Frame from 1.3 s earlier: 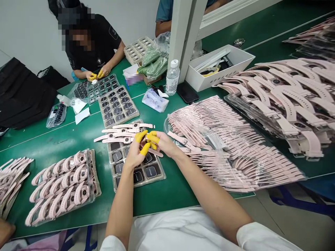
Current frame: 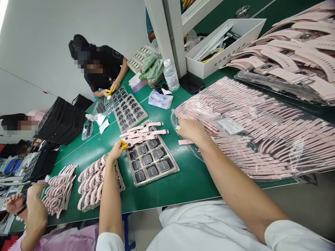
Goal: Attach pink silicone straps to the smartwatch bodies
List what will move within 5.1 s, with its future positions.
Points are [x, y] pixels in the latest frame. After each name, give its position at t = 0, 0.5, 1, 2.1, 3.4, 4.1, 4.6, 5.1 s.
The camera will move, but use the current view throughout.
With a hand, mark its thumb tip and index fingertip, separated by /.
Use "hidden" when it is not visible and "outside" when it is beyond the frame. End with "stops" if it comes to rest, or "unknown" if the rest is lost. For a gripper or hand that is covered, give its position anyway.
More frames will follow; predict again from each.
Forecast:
smartwatch body: hidden hidden [148, 145] [149, 138] [154, 142] [156, 141] [159, 141] [145, 142]
pink silicone strap: hidden [172, 130] [168, 124] [149, 137] [153, 144] [156, 143] [162, 144] [159, 146]
left hand: [127, 145]/[126, 146] [126, 146]/[127, 147] [149, 145]/[151, 142] [146, 140]/[146, 134] [151, 146]/[154, 136] [154, 145]/[153, 133] [156, 145]/[158, 137] [146, 140]/[146, 138]
right hand: [183, 130]/[181, 127] [176, 131]/[174, 130] [170, 127]/[169, 124] [148, 139]/[152, 140] [151, 145]/[156, 147] [152, 139]/[158, 143] [154, 143]/[160, 145] [145, 140]/[152, 147]

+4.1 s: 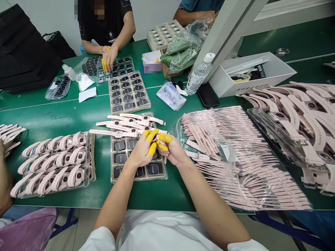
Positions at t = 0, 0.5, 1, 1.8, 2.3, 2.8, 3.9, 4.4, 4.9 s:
smartwatch body: [155, 139] [158, 140] [143, 135] [150, 134] [152, 136] [154, 136] [144, 129] [147, 138] [149, 137]
pink silicone strap: [161, 144] [165, 146] [162, 147] [158, 151] [159, 153] [160, 151] [106, 130] [108, 130] [107, 133]
left hand: [154, 143]/[160, 130] [155, 143]/[160, 135] [149, 135]/[146, 131] [151, 136]/[150, 128] [149, 139]/[156, 131] [151, 141]/[157, 130] [134, 132]/[135, 121] [135, 136]/[134, 137] [131, 142]/[129, 140]
right hand: [157, 137]/[161, 143] [157, 142]/[162, 145] [151, 136]/[151, 144] [154, 136]/[156, 139] [152, 140]/[156, 143] [155, 136]/[159, 142] [157, 134]/[159, 141] [165, 136]/[162, 138] [191, 141]/[189, 141]

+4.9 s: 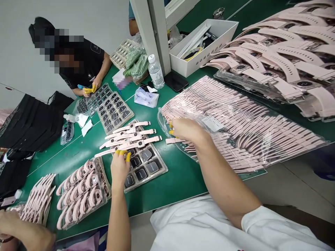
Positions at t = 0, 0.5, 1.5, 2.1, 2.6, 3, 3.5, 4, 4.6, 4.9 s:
smartwatch body: [125, 155] [127, 154] [131, 146] [134, 149] stops
pink silicone strap: hidden [174, 126] [152, 134] [145, 155] [144, 155] [145, 155] [142, 151] stops
left hand: [128, 154]/[127, 153] [131, 155]/[130, 152] [133, 144]/[132, 145] [136, 151]/[138, 141] [136, 150]/[137, 142] [136, 151]/[137, 141] [137, 150]/[138, 141] [138, 151]/[141, 143] [138, 150]/[140, 144] [135, 152]/[138, 143]
right hand: [174, 132]/[174, 132] [178, 132]/[171, 128] [145, 131]/[151, 129] [132, 150]/[140, 152] [132, 147]/[140, 151] [133, 147]/[140, 150] [132, 147]/[140, 143] stops

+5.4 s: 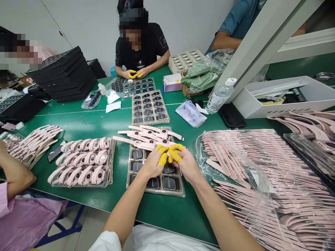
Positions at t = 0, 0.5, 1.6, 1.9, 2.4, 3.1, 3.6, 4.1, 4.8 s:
smartwatch body: [167, 152] [163, 151] [133, 141] [150, 143] [164, 153] [163, 153] [164, 152] [167, 153] [163, 151]
pink silicone strap: [173, 158] [182, 173] [151, 150] [166, 155] [168, 169] [168, 169] [168, 166] [174, 165] [155, 176]
left hand: [166, 155]/[172, 151] [169, 152]/[166, 150] [137, 137]/[132, 141] [157, 142]/[154, 138] [161, 155]/[171, 147] [160, 155]/[170, 147] [160, 155]/[170, 146] [166, 156]/[172, 149] [167, 153]/[167, 142]
right hand: [168, 151]/[171, 150] [168, 150]/[169, 156] [165, 158]/[164, 167] [170, 152]/[169, 152] [164, 156]/[168, 160] [163, 156]/[167, 160] [164, 155]/[166, 157] [166, 153]/[169, 158] [166, 153]/[166, 156]

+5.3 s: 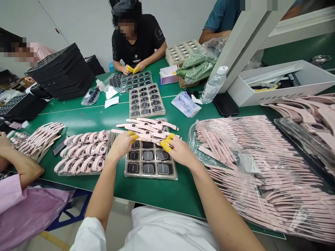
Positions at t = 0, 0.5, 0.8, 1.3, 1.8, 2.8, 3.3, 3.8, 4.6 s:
smartwatch body: [148, 139] [145, 145] [146, 142] [146, 141] [146, 141] hidden hidden hidden hidden
smartwatch body: hidden hidden hidden [134, 144] [133, 145] [150, 135] [153, 138] [154, 139] [157, 139]
pink silicone strap: [123, 133] [132, 143] [135, 138] [140, 133] stops
pink silicone strap: hidden hidden hidden hidden hidden [198, 122] [161, 139] [163, 139] [165, 141]
left hand: [133, 141]/[139, 139] [129, 143]/[135, 144] [135, 138]/[137, 138] [130, 146]/[130, 143] [134, 144]/[132, 140] [154, 134]/[151, 134] [154, 142]/[155, 134] [154, 143]/[154, 134] [154, 143]/[157, 137]
right hand: [162, 144]/[164, 151] [162, 146]/[159, 146] [162, 144]/[160, 143] [185, 132]/[184, 129] [186, 134]/[185, 130] [191, 130]/[187, 123] [155, 138]/[158, 144] [155, 138]/[161, 144] [156, 137]/[164, 145]

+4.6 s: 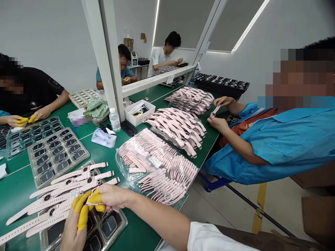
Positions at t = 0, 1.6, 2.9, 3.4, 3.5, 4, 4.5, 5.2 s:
smartwatch body: [87, 202] hidden [89, 201] [84, 201] [80, 204] [72, 210] [62, 225] [57, 238]
pink silicone strap: [94, 199] hidden [102, 213] [102, 215] [95, 228] [45, 227] [25, 247] outside
right hand: [81, 204]/[95, 205] [87, 202]/[97, 195] [88, 205]/[95, 204] [81, 209]/[92, 200] [84, 210]/[94, 200] [94, 198]/[97, 202] [86, 224]/[78, 221] [89, 223]/[83, 218]

